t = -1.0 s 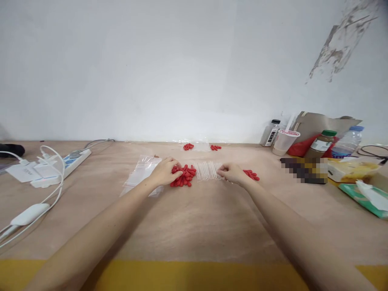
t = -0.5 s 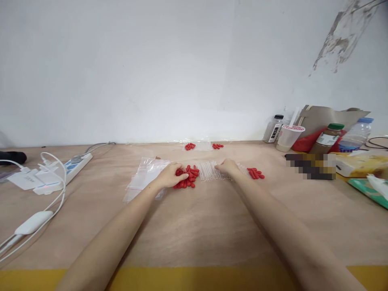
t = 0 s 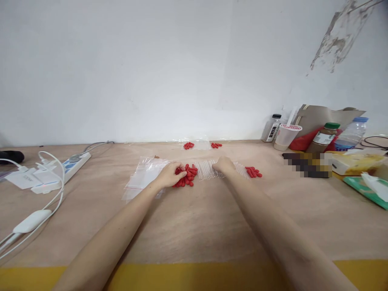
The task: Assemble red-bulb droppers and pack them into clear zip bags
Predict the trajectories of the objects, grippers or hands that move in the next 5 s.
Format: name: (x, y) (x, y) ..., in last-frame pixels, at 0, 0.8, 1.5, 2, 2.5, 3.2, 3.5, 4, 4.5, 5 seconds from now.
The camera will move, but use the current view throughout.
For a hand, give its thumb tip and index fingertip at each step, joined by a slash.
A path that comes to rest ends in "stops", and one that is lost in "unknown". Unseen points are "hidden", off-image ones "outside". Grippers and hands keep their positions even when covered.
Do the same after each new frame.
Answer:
red rubber bulb: (179, 171) (198, 176) (198, 183) (199, 186) (199, 189) (199, 192) (199, 192) (197, 184) (242, 161) (243, 163)
clear glass dropper tube: (215, 169) (215, 172) (209, 183) (208, 186) (208, 189) (208, 191) (208, 192) (207, 185) (246, 169) (247, 173)
left hand: (186, 172)/(185, 173) (195, 172)/(199, 171) (200, 184)/(201, 183) (203, 187)/(203, 185) (203, 192)/(204, 191) (205, 193)/(205, 193) (204, 194)/(206, 193) (200, 187)/(201, 177) (198, 189)/(199, 181) (198, 190)/(199, 187)
right hand: (216, 168)/(218, 165) (221, 179)/(218, 174) (215, 186)/(211, 187) (214, 187)/(206, 187) (213, 189)/(207, 192) (212, 192)/(208, 195) (212, 192)/(207, 196) (215, 187)/(211, 186) (246, 169)/(246, 171) (256, 168)/(256, 169)

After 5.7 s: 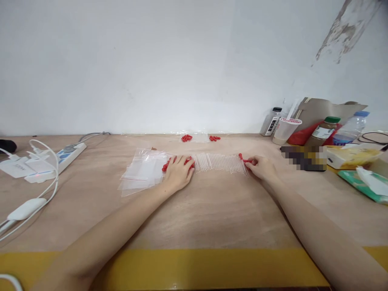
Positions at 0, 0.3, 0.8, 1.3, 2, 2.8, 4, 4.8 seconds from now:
red rubber bulb: (248, 161) (248, 161) (249, 161) (251, 161) (250, 159) (214, 173) (213, 177) (211, 180)
clear glass dropper tube: hidden hidden hidden hidden (196, 163) (204, 177) stops
left hand: (193, 168)/(196, 163) (194, 167)/(195, 161) (190, 164)/(193, 161) (198, 163)/(194, 163) (193, 163)/(188, 164) (201, 181)/(198, 178) (198, 178)/(201, 180) (198, 180)/(199, 185)
right hand: (247, 163)/(248, 161) (246, 163)/(247, 162) (248, 163)/(247, 161) (246, 161)/(246, 160) (246, 159)/(245, 156) (213, 177)/(209, 173) (211, 180)/(206, 180) (208, 183)/(208, 183)

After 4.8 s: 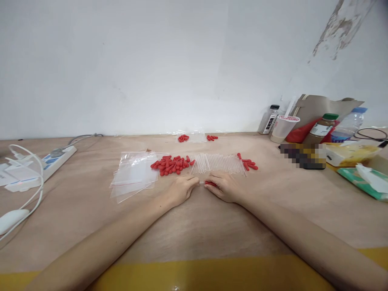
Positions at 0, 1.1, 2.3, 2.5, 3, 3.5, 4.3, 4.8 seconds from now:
red rubber bulb: (210, 184) (248, 144) (240, 157) stops
clear glass dropper tube: (201, 183) (249, 159) (245, 166) stops
clear glass dropper tube: hidden hidden (199, 168) (201, 169) (215, 165) (207, 168) (199, 175) (201, 180)
red rubber bulb: hidden hidden hidden hidden (192, 161) (192, 172) (190, 173) (194, 180)
left hand: (196, 183)/(197, 189) (192, 174)/(191, 172) (196, 174)/(196, 175) (198, 172)/(199, 169) (195, 162)/(191, 161) (190, 173)/(194, 168) (193, 175)/(196, 174) (196, 182)/(197, 182)
right hand: (207, 185)/(207, 186) (246, 148)/(245, 143) (200, 166)/(201, 171) (202, 163)/(202, 169) (216, 161)/(218, 169) (211, 170)/(205, 172) (206, 178)/(201, 179) (208, 180)/(206, 182)

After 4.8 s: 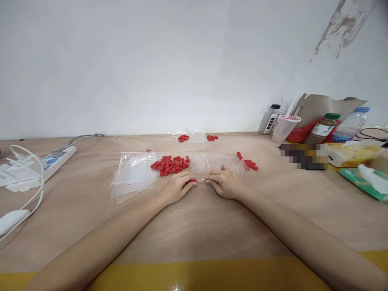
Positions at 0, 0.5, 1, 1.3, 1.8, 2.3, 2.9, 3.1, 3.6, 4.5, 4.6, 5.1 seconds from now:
clear glass dropper tube: (201, 180) (200, 180) (250, 154) (246, 163) hidden hidden hidden hidden hidden hidden hidden hidden
red rubber bulb: (193, 181) (192, 179) (245, 148) (242, 155) stops
red rubber bulb: hidden hidden hidden hidden hidden hidden hidden hidden hidden (193, 158) (193, 168) (190, 172)
clear glass dropper tube: hidden hidden hidden hidden hidden hidden hidden hidden hidden hidden (213, 164) (201, 172)
left hand: (196, 183)/(197, 183) (195, 181)/(197, 181) (189, 177)/(191, 173) (188, 178)/(191, 175) (188, 178)/(191, 176) (189, 178)/(191, 176) (189, 178)/(191, 176) (188, 176)/(188, 173) (189, 165)/(185, 161) (190, 160)/(191, 160) (191, 169)/(193, 166) (190, 175)/(195, 171)
right hand: (208, 180)/(206, 183) (204, 181)/(205, 184) (249, 157)/(249, 158) (246, 166)/(247, 167) (241, 166)/(243, 166) (242, 160)/(248, 164) (242, 164)/(243, 164) (241, 163)/(243, 167) (238, 161)/(243, 167) unknown

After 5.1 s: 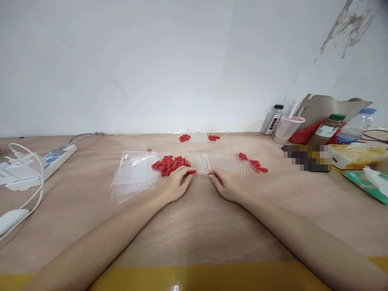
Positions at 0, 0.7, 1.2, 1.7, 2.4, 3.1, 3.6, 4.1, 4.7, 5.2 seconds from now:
red rubber bulb: (192, 172) (195, 183) (195, 184) (232, 144) (244, 156) stops
clear glass dropper tube: (203, 173) (204, 181) (202, 183) (241, 151) (250, 165) hidden hidden hidden hidden hidden
red rubber bulb: hidden hidden hidden hidden hidden hidden hidden (185, 163) (193, 172) (192, 175)
left hand: (192, 175)/(197, 172) (196, 183)/(199, 183) (197, 185)/(199, 185) (193, 179)/(195, 168) (193, 180)/(195, 177) (193, 180)/(194, 178) (186, 171)/(182, 167) (190, 163)/(186, 163) (193, 176)/(191, 171) (197, 178)/(197, 175)
right hand: (212, 176)/(208, 178) (212, 180)/(207, 182) (209, 182)/(208, 187) (239, 156)/(239, 161) (247, 166)/(253, 168) (243, 164)/(242, 166) (241, 164)/(245, 166) (235, 157)/(235, 157) (214, 175)/(207, 173) (210, 179)/(203, 177)

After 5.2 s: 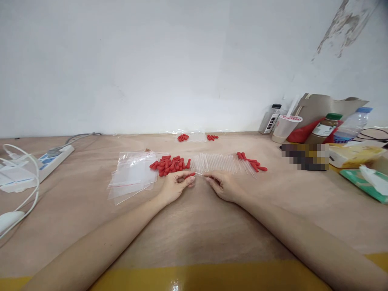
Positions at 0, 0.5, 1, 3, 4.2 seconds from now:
red rubber bulb: (190, 175) (192, 182) (191, 180) (234, 156) (234, 155)
clear glass dropper tube: (200, 175) (201, 181) (201, 179) (238, 164) (239, 164)
left hand: (195, 178)/(195, 175) (195, 184)/(197, 184) (196, 183)/(198, 181) (187, 170)/(183, 166) (190, 175)/(188, 174)
right hand: (209, 179)/(201, 176) (210, 181)/(201, 181) (206, 180)/(202, 180) (237, 159)/(241, 165) (212, 174)/(207, 174)

